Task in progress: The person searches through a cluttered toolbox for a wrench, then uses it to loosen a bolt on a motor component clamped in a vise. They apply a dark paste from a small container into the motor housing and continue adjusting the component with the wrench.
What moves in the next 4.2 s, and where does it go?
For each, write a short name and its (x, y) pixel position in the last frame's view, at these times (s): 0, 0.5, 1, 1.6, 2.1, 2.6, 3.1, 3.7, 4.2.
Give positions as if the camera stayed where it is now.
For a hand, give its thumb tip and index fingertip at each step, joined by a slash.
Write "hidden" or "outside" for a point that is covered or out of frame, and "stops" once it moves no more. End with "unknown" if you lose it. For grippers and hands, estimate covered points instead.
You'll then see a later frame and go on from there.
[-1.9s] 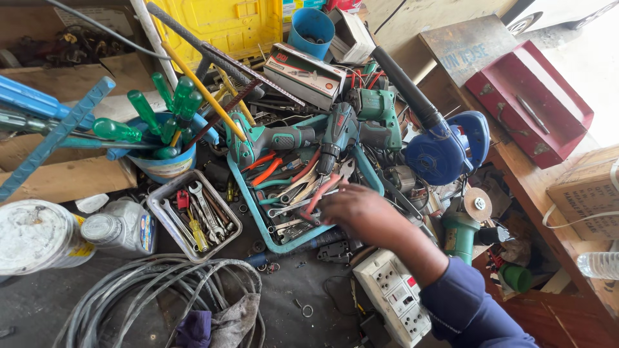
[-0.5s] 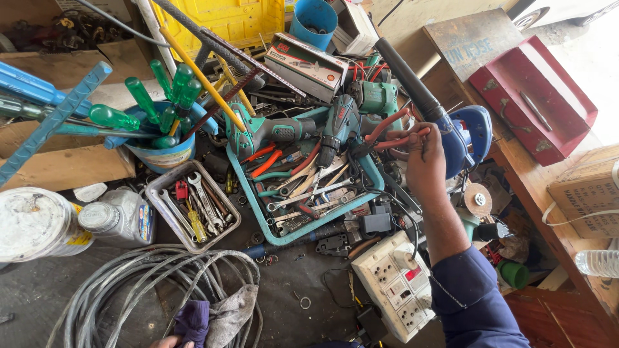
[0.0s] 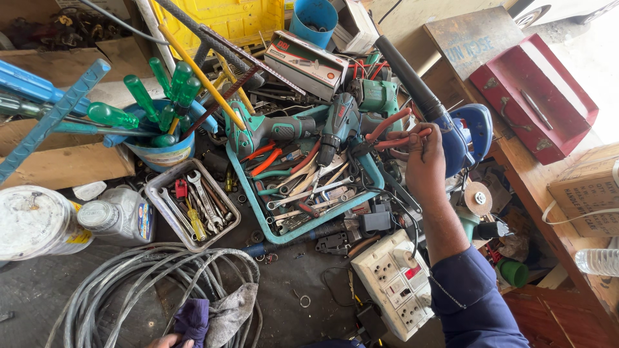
red-handled combination pliers: (384, 134) (384, 134) (384, 133) (319, 192) (304, 201) stops
purple cloth: hidden (190, 322) (189, 322) (195, 326) (204, 327) (196, 328) (194, 320) (175, 345) outside
grey rag: (232, 312) (232, 312) (232, 312) (232, 312) (232, 312) (232, 312) (228, 300) (216, 320) (202, 322)
right hand: (413, 132)/(410, 130) (414, 132)/(411, 129) (414, 132)/(412, 129) (329, 217)/(322, 208) (301, 212)/(301, 203) (286, 244)/(283, 199) (280, 267)/(285, 215) outside outside/(290, 331)

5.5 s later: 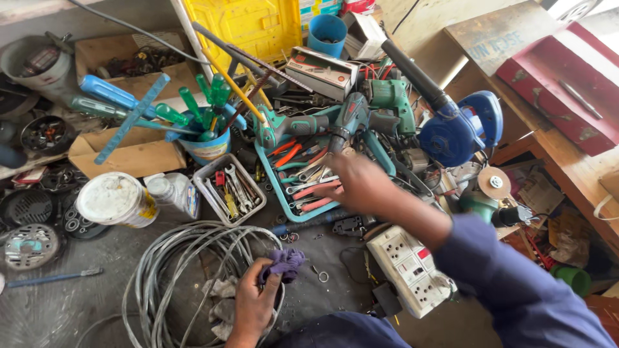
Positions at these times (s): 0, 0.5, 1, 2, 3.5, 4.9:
red-handled combination pliers: (317, 196) (317, 196) (317, 196) (317, 196) (317, 196) (327, 147)
bright teal cordless drill: (285, 127) (283, 107) (283, 52) stops
dark teal and black cordless drill: (353, 116) (353, 116) (353, 116) (347, 113) (332, 71) (332, 71)
left hand: (282, 270)/(275, 266) (288, 272)/(279, 268) (290, 274)/(281, 269) (297, 277)/(287, 272) stops
right hand: (319, 195)/(323, 163) (295, 123)/(290, 98) (301, 80)/(307, 68) (363, 134)/(350, 102) (475, 161)/(475, 131) (340, 157)/(341, 147)

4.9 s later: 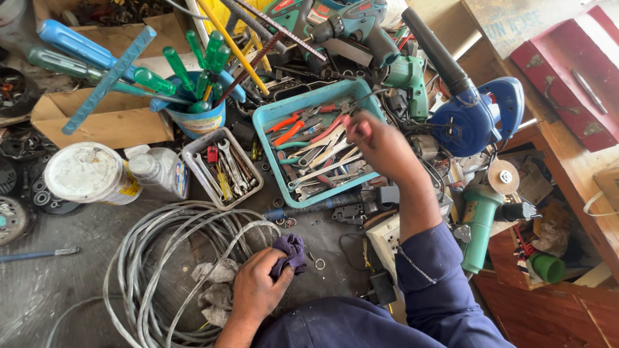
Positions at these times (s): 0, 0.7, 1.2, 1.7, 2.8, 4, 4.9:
red-handled combination pliers: (334, 126) (326, 118) (356, 102) (385, 92) (387, 103) (302, 135) (311, 135)
red-handled long-nose pliers: hidden hidden (329, 94) (354, 85) (318, 96) stops
long silver combination wrench: (324, 170) hidden hidden (383, 85) (322, 169) stops
right hand: (349, 139)/(350, 128) (334, 163)/(319, 142) (349, 119)/(352, 87) (372, 105)/(375, 81) (382, 114)/(363, 92) (329, 171)/(313, 137) (325, 190)/(314, 177)

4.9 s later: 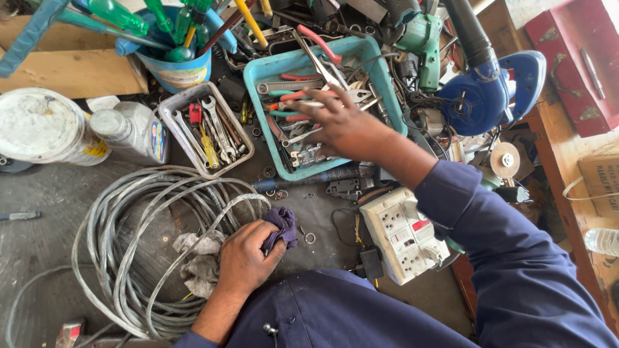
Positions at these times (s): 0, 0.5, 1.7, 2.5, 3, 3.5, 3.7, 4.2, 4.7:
purple cloth: (280, 226) (280, 226) (285, 218) (299, 254) (264, 269) (254, 271) (245, 258) (265, 239) (271, 218)
flat T-shaped metal tool: hidden hidden (353, 187) (340, 193) (332, 196) (344, 112) stops
left hand: (285, 241)/(274, 231) (285, 241)/(275, 229) (284, 246)/(275, 232) (303, 281)/(302, 257) (256, 283)/(248, 266) (230, 319)/(225, 288) (217, 307)/(221, 276) outside/(201, 303) outside
right hand: (318, 160)/(308, 146) (309, 150)/(303, 141) (351, 178)/(342, 168) (312, 289)/(315, 286) (350, 227)/(343, 221) (316, 198)/(329, 176) (265, 258)/(267, 229) (242, 245)/(243, 239) (266, 216)/(272, 198)

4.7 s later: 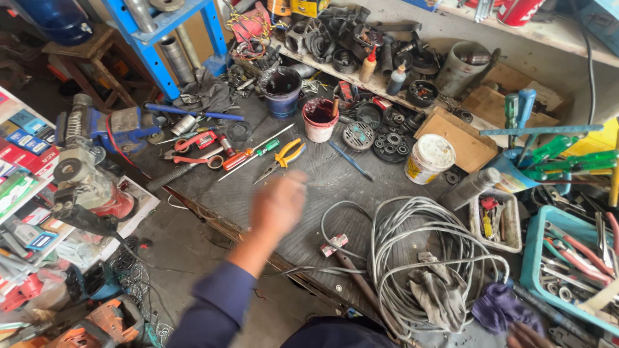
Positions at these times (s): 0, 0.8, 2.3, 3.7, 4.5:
purple cloth: (502, 308) (502, 308) (523, 324) (570, 331) (551, 318)
pink-red handled cutters: (186, 153) (181, 146) (316, 204) hidden hidden
left hand: (299, 192)/(299, 182) (176, 139)/(181, 132) (377, 237)/(376, 205) (557, 325)/(545, 309) (527, 317)/(532, 303)
right hand: (493, 306)/(505, 300) (485, 328)/(491, 320) (490, 343)/(513, 331) outside outside

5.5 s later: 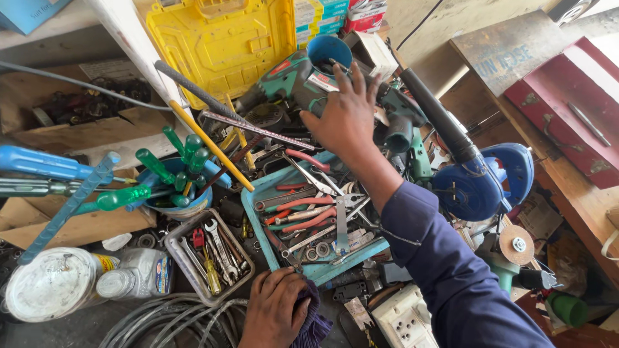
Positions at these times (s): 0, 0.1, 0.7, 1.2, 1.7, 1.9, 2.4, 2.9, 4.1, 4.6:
purple cloth: (311, 314) (312, 314) (310, 325) (308, 325) (309, 327) (307, 327) (302, 330) (305, 333) (309, 307) (311, 307)
bright teal cordless drill: (293, 80) (298, 76) (357, 67) stops
red-handled long-nose pliers: (312, 169) (312, 169) (312, 169) (312, 169) (312, 169) (312, 169) (312, 169) (312, 169) (297, 186) (291, 190)
round black metal cover: (266, 118) (266, 118) (266, 118) (266, 118) (264, 114) (261, 84) (241, 98) stops
white and red cardboard tool box: (327, 85) (327, 85) (327, 85) (326, 112) (318, 105) stops
right hand: (305, 115)/(330, 109) (311, 109)/(334, 104) (357, 99)/(392, 89) (284, 143)/(276, 111) (280, 127)/(265, 90) (272, 109)/(280, 71) (278, 136)/(260, 133) (304, 139)/(308, 130) (294, 198)/(295, 182) (294, 260)/(280, 212)

